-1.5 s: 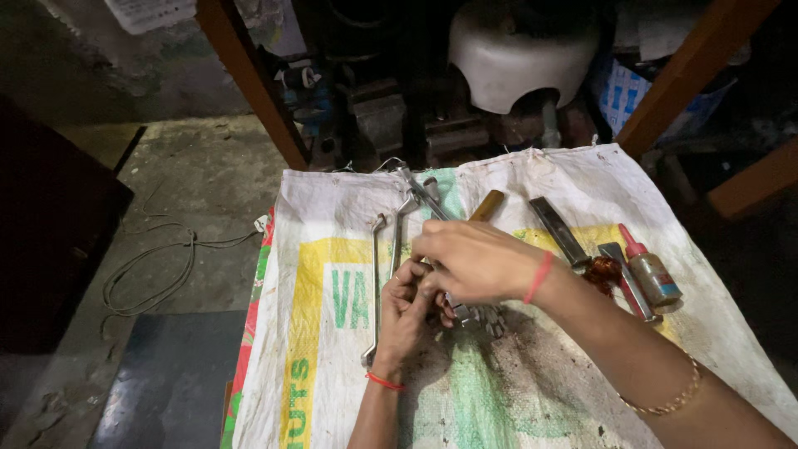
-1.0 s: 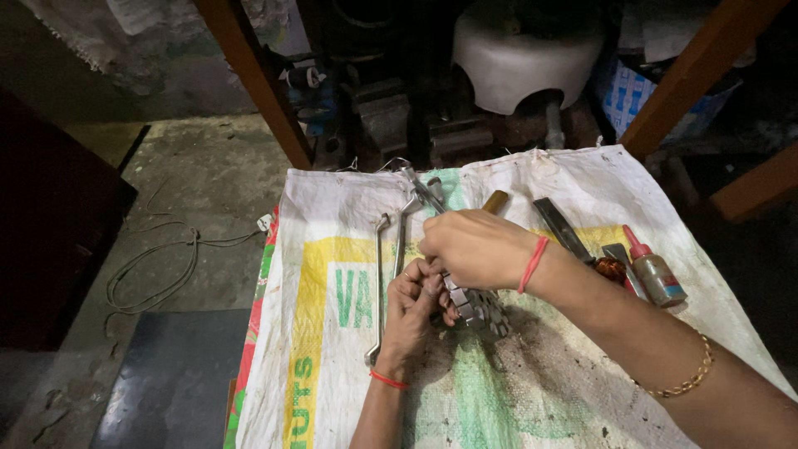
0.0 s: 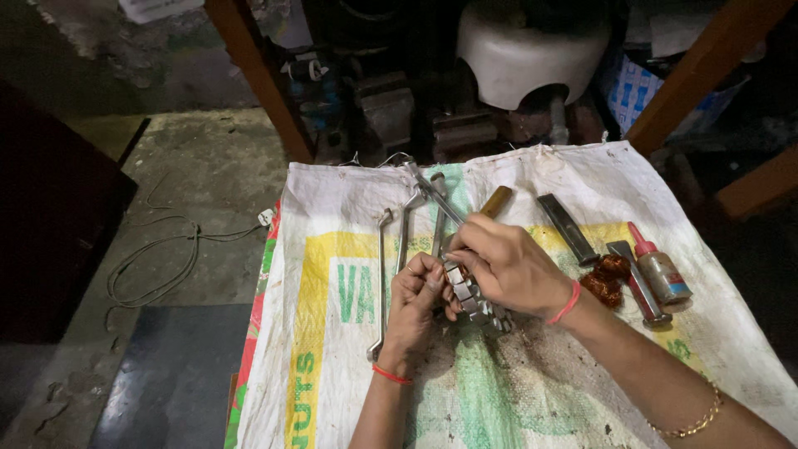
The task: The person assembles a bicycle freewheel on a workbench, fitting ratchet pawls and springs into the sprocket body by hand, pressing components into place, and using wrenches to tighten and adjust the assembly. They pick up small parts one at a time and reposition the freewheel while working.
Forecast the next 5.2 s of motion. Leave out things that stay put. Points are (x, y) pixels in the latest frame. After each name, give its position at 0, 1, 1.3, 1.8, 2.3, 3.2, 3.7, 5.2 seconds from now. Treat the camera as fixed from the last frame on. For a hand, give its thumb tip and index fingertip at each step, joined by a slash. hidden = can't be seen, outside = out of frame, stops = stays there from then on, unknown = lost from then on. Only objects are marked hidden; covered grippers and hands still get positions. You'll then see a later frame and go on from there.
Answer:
toothed metal wheel with copper coil (stator): (475, 297) (489, 276) (489, 276) (503, 277) (571, 277) (713, 354) (722, 369) (705, 345)
left hand: (440, 270)/(442, 277) (452, 254)/(458, 263) (458, 258)/(460, 266) (476, 261)/(477, 269) (542, 263)/(542, 268) (733, 394)/(750, 359) (742, 412)/(761, 409) (649, 346)/(639, 342)
right hand: (457, 257)/(467, 253) (481, 246)/(476, 237) (486, 249)/(477, 240) (506, 260)/(498, 254) (581, 265)/(576, 264) (762, 407)/(745, 405) (763, 380)/(738, 370) (700, 360)/(699, 348)

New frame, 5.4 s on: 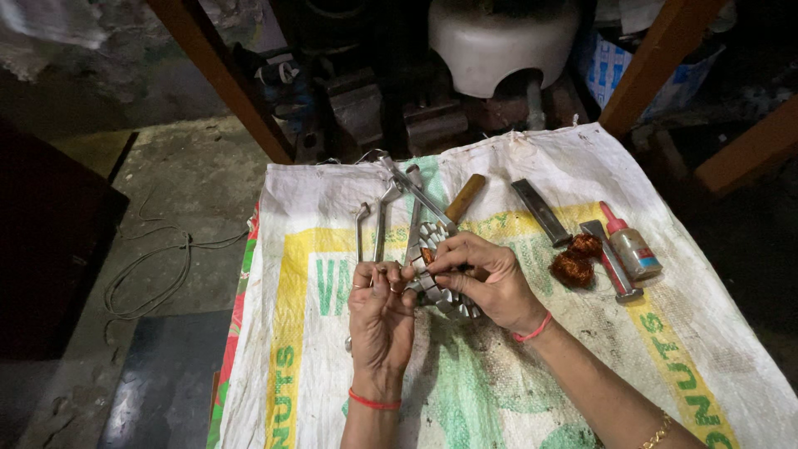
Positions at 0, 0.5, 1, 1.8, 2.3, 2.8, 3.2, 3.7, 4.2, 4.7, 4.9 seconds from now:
toothed metal wheel with copper coil (stator): (444, 271) (445, 272) (449, 271) (453, 271) (453, 273) (453, 274) (464, 291) (456, 282) (427, 249) (409, 244) (409, 245)
left hand: (381, 276)/(378, 272) (381, 270)/(382, 274) (387, 276)/(389, 277) (390, 268)/(394, 274) (401, 261)/(401, 263) (419, 255)/(418, 254) (425, 262)/(423, 262) (423, 261)/(418, 240) (395, 232)/(388, 219) (382, 229)/(376, 220) (384, 228)/(376, 217)
right hand: (440, 284)/(434, 271) (439, 284)/(435, 272) (440, 273)/(446, 273) (446, 270)/(456, 278) (446, 272)/(455, 271) (455, 253)/(453, 248) (409, 270)/(417, 245) (439, 239)/(440, 242) (417, 221)/(420, 221) (404, 217)/(407, 219) (402, 215)/(407, 218)

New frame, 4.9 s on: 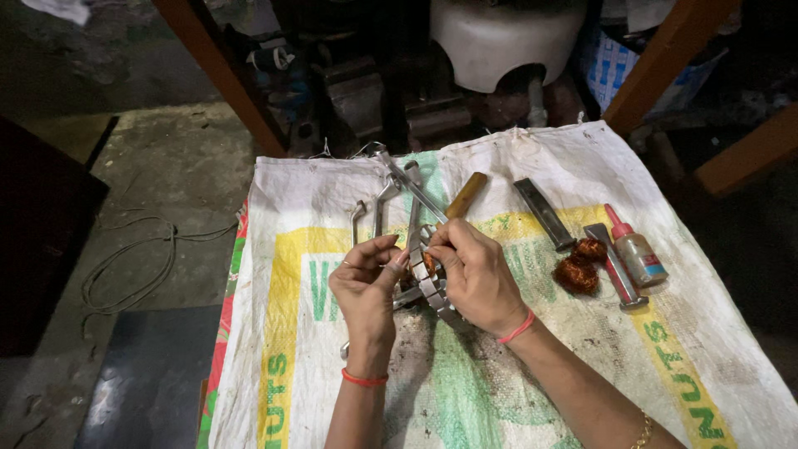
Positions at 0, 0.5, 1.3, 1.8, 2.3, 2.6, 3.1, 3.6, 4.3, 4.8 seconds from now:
toothed metal wheel with copper coil (stator): (439, 282) (455, 282) (435, 291) (441, 302) (433, 311) (474, 305) (480, 265) (472, 242) (433, 237) (386, 275)
left hand: (403, 255)/(393, 240) (416, 253)/(414, 246) (401, 264)/(395, 258) (406, 268)/(400, 263) (400, 274)/(394, 271) (443, 273)/(434, 266) (472, 264)/(459, 244) (498, 281)/(457, 224) (425, 240)/(410, 198) (387, 293)/(383, 257)
right hand: (433, 244)/(439, 248) (455, 238)/(462, 242) (432, 257)/(421, 255) (418, 274)/(414, 258) (408, 280)/(414, 281) (457, 269)/(467, 271) (480, 233)/(490, 235) (483, 207)/(491, 213) (450, 219)/(457, 218) (384, 289)/(391, 281)

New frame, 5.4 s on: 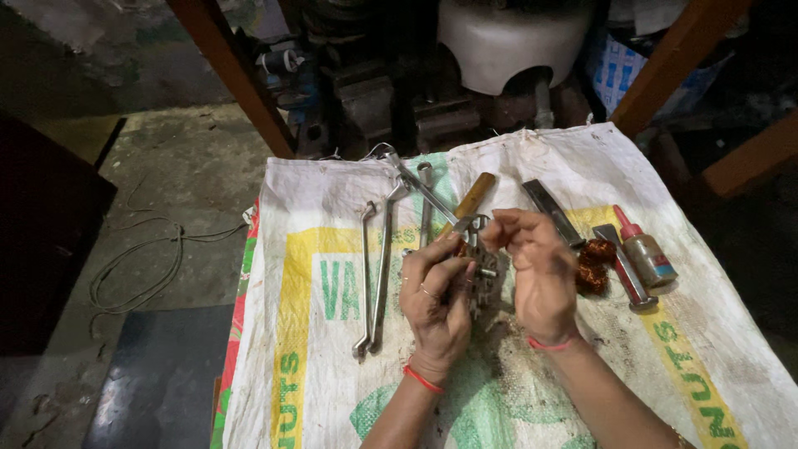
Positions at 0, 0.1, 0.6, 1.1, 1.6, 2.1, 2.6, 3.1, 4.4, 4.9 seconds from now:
toothed metal wheel with copper coil (stator): (476, 267) (482, 269) (505, 258) (506, 263) (519, 258) (503, 250) (516, 257) (543, 251) (561, 242) (562, 244)
left hand: (470, 266)/(465, 259) (475, 263)/(470, 257) (475, 248)/(475, 241) (477, 249)/(477, 241) (489, 245)/(488, 237) (473, 235)/(474, 233) (490, 230)/(489, 234) (519, 237)/(521, 236) (546, 241)/(537, 212) (548, 239)/(542, 233)
right hand: (533, 247)/(494, 220) (498, 253)/(477, 237) (499, 247)/(503, 235) (504, 251)/(514, 239) (512, 257)/(521, 239) (494, 250)/(507, 234) (506, 270)/(521, 246) (550, 285)/(524, 204) (589, 271)/(535, 204) (594, 268)/(533, 205)

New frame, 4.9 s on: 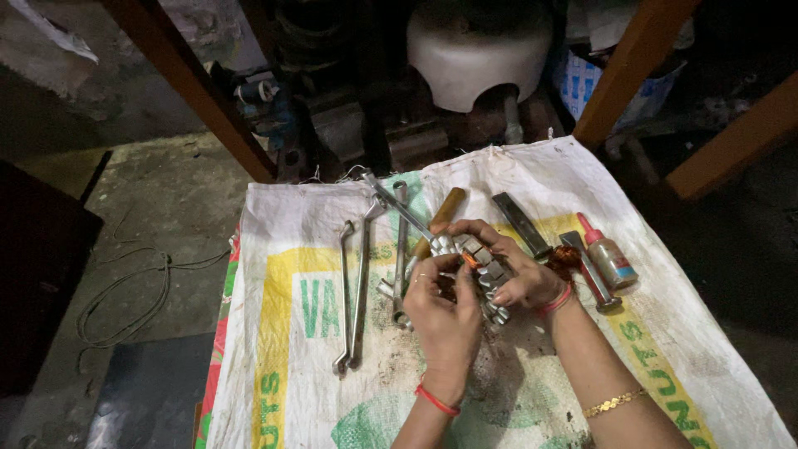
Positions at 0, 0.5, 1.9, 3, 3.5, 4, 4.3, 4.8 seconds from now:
left hand: (463, 267)/(456, 262) (466, 262)/(467, 261) (475, 288)/(475, 262) (475, 276)/(472, 261) (482, 277)/(478, 271) (468, 270)/(472, 275) (468, 268)/(473, 271) (460, 267)/(464, 275)

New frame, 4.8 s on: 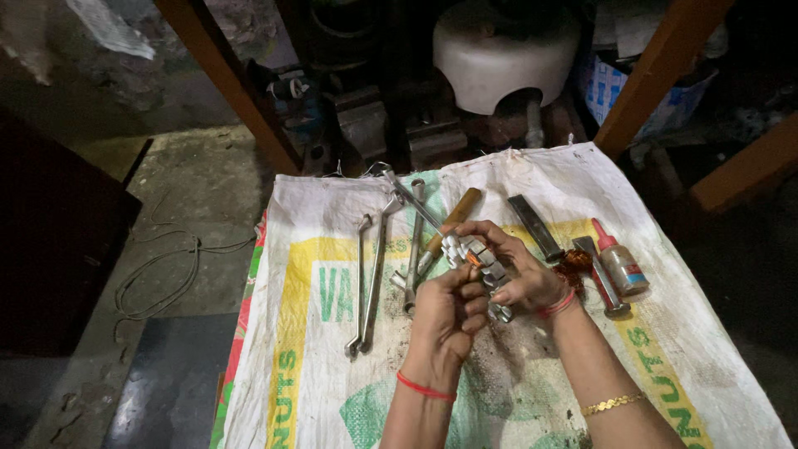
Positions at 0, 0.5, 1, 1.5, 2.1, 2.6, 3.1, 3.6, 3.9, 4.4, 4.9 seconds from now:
left hand: (467, 267)/(470, 275) (465, 287)/(442, 265) (471, 276)/(469, 260) (464, 262)/(467, 278) (441, 269)/(416, 245) (466, 277)/(464, 263) (463, 262)/(468, 281) (471, 283)/(449, 257) (464, 277)/(462, 261) (449, 264)/(465, 283) (464, 281)/(460, 256)

